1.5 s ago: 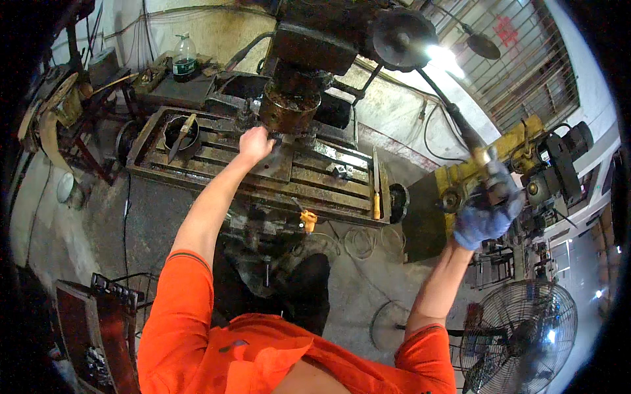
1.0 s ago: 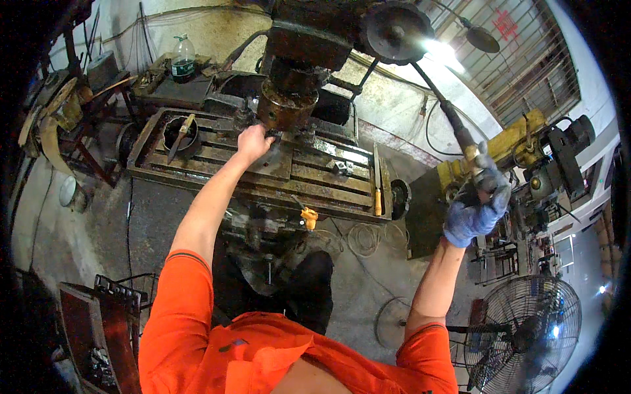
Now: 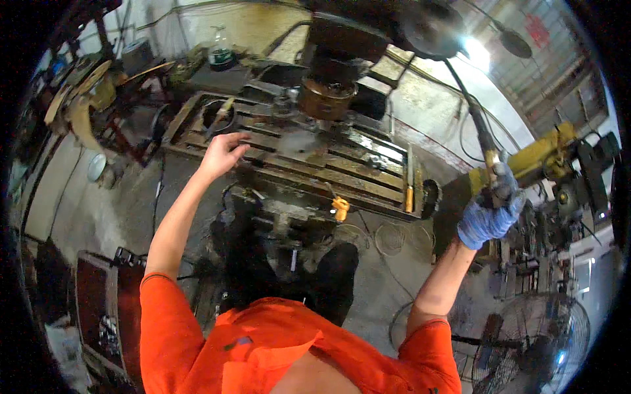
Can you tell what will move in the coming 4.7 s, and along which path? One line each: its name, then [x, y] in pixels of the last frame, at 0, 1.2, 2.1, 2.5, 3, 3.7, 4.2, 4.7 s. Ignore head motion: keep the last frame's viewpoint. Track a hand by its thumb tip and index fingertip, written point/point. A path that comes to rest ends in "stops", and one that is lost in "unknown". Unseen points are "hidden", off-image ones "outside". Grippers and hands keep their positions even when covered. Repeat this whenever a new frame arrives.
long machine feed lever with taped handle: [483, 135] [480, 135] [495, 131] [522, 103] [545, 85] stops
orange air blow gun: [340, 207] [340, 207] [340, 207] [340, 207] [340, 207] [382, 187] [330, 158] [335, 217]
small metal workpiece: hidden hidden hidden [89, 282] [78, 252] [108, 214] [130, 199] [280, 157]
left hand: [248, 146]/[248, 136] [115, 311]/[109, 308] [104, 297]/[101, 295] [84, 286]/[87, 281] [73, 257]/[75, 250] [97, 200]/[102, 209] [125, 196]/[127, 194] [282, 164]/[279, 159]
right hand: [514, 196]/[501, 175] [489, 171]/[497, 166] [541, 186]/[524, 165] [567, 140]/[566, 131] [452, 194]/[454, 192] [356, 202]/[370, 196] [332, 174]/[340, 175] [334, 233]/[350, 233]

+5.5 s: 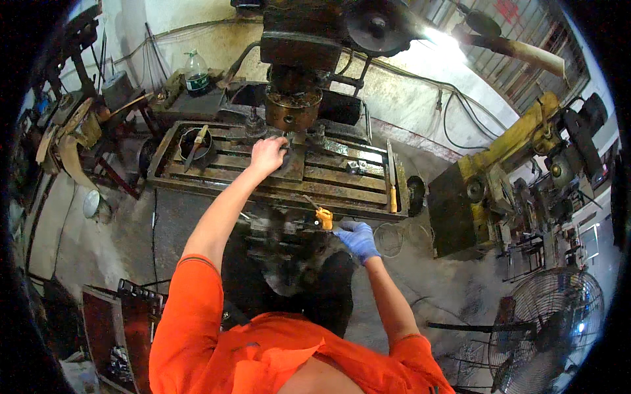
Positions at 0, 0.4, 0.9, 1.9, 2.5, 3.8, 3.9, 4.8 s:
long machine feed lever with taped handle: [503, 45] [503, 45] [469, 102] [455, 115] [455, 122] [437, 132] [439, 133] [463, 113]
wooden-handled oil brush: [196, 147] [196, 147] [196, 147] [198, 140] [270, 140] [194, 144] stops
left hand: [285, 152]/[283, 143] [285, 145]/[277, 135] [286, 145]/[277, 141] [195, 163]/[189, 146] [264, 144]/[264, 141] [187, 164]/[180, 151] [184, 165]/[177, 152] [125, 345]/[122, 345]
right hand: [336, 231]/[343, 225] [451, 163]/[455, 152] [541, 170]/[520, 154] [504, 172]/[482, 173] [502, 178]/[482, 160] [476, 193]/[453, 193] [477, 193]/[454, 191] [521, 163]/[499, 156]

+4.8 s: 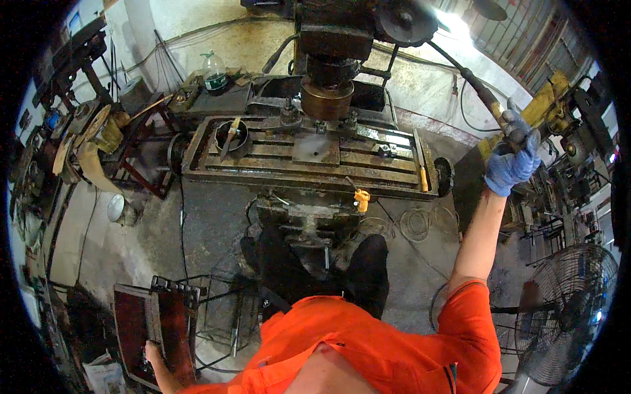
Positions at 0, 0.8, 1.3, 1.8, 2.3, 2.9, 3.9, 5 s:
long machine feed lever with taped handle: [483, 93] [512, 44] [512, 44] [512, 44] [512, 44] [512, 44] [512, 44] [482, 89]
orange air blow gun: [362, 199] [362, 199] [358, 198] [385, 171] [336, 163] [382, 173] [359, 200] [359, 200]
small metal workpiece: hidden hidden [124, 326] [130, 234] [230, 200] [311, 140] [320, 128] [316, 128]
left hand: [158, 344]/[154, 344] [166, 348]/[163, 351] [116, 319]/[121, 318] [120, 239]/[124, 233] [215, 197]/[221, 192] [303, 149]/[309, 138] [319, 134]/[313, 125] [317, 131]/[306, 127]
right hand: [533, 133]/[515, 129] [509, 143]/[511, 124] [353, 207]/[353, 202] [375, 187]/[387, 177] [341, 177]/[355, 178] [376, 186]/[380, 183] [404, 232]/[405, 225] [533, 131]/[513, 124]

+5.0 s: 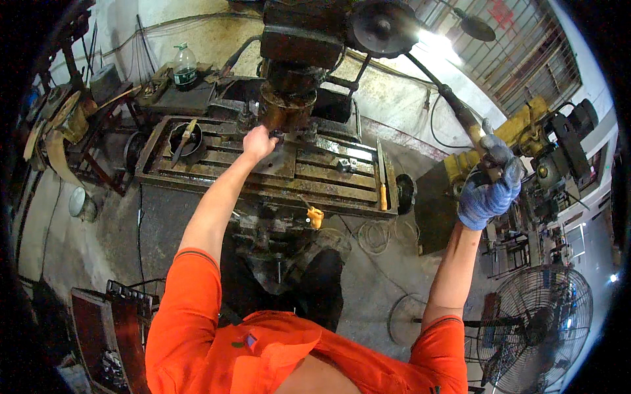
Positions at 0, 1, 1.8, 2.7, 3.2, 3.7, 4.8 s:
long machine feed lever with taped handle: [463, 114] [437, 121] [438, 140] [448, 123] [474, 97] [504, 61] [504, 61]
orange air blow gun: [314, 216] [314, 216] [314, 216] [314, 216] [314, 216] [314, 216] [301, 174]
small metal workpiece: [276, 136] hidden [111, 338] hidden hidden hidden hidden
small metal workpiece: hidden hidden hidden hidden hidden [77, 297] [157, 234]
left hand: [277, 138]/[266, 134] [170, 189]/[169, 176] [117, 339]/[110, 338] [118, 330]/[116, 329] [116, 335]/[114, 333] [69, 296]/[72, 293] [156, 216]/[156, 225]
right hand: [514, 165]/[492, 154] [474, 179]/[460, 169] [451, 167]/[459, 166] [499, 178]/[479, 166] [529, 131]/[521, 113] [423, 190]/[422, 189] [305, 191]/[320, 192]

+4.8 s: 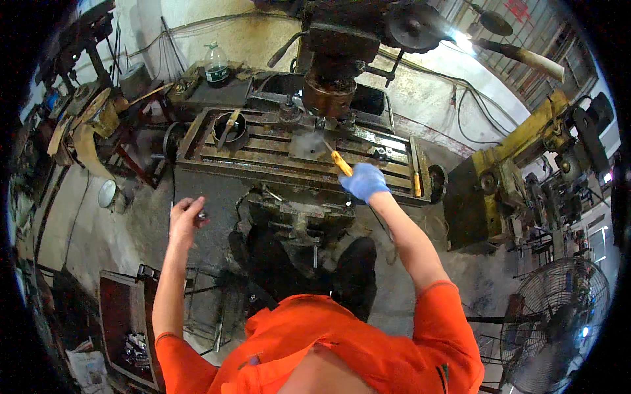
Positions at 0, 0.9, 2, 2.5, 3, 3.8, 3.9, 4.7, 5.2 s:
long machine feed lever with taped handle: [515, 52] [515, 52] [515, 52] [478, 96] [475, 107] [476, 107] [475, 109] [462, 116] [466, 121]
orange air blow gun: [340, 162] [360, 183] [354, 201] stops
wooden-handled oil brush: [228, 129] [228, 129] [228, 129] [228, 129] [232, 123] [302, 124] [303, 127] [308, 140] [314, 140]
small metal workpiece: [200, 215] [309, 141] [318, 125] [315, 128] hidden hidden hidden hidden hidden
left hand: [200, 197]/[199, 206] [309, 147]/[303, 141] [318, 130]/[311, 121] [316, 132]/[307, 127] [239, 131]/[232, 115] [295, 128]/[294, 126] [297, 131]/[296, 127] [290, 145]/[291, 142] [297, 144]/[297, 143]
right hand: [344, 177]/[358, 179] [355, 195]/[357, 189] [577, 99]/[567, 76] [520, 152]/[505, 135] [519, 157]/[499, 152] [518, 156]/[497, 144] [514, 159]/[495, 146] [492, 168]/[475, 154] [492, 168]/[473, 159]

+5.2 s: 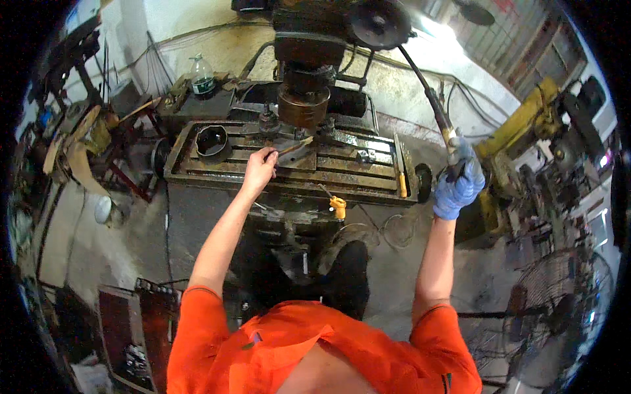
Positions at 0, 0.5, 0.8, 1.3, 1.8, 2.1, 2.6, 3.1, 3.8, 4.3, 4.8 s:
long machine feed lever with taped handle: [441, 115] [453, 105] [462, 98] [498, 68] [483, 44] stops
orange air blow gun: [338, 206] [338, 206] [338, 206] [338, 206] [338, 206] [336, 205] [343, 193] [313, 154] [283, 248] [282, 244] [287, 236]
wooden-handled oil brush: [293, 148] [288, 142] [288, 142] [275, 134] [211, 133] [211, 140] stops
small metal workpiece: hidden hidden hidden hidden hidden hidden [185, 256] [188, 252] [240, 228] hidden hidden
left hand: [276, 153]/[277, 152] [272, 148]/[273, 147] [273, 146]/[274, 145] [270, 138]/[269, 137] [207, 145]/[203, 142] [207, 153]/[202, 149] [184, 262]/[182, 257] [193, 258]/[191, 255] [235, 222]/[240, 218] [120, 317]/[112, 312] [152, 332]/[145, 330]
right hand: [472, 162]/[453, 154] [486, 148]/[473, 139] [499, 140]/[494, 124] [541, 74]/[532, 60] [369, 213]/[373, 207] [334, 215]/[336, 213] [332, 207]/[342, 191] [315, 170]/[328, 170] [291, 268]/[303, 265] [293, 262]/[300, 255] [296, 255]/[305, 248]

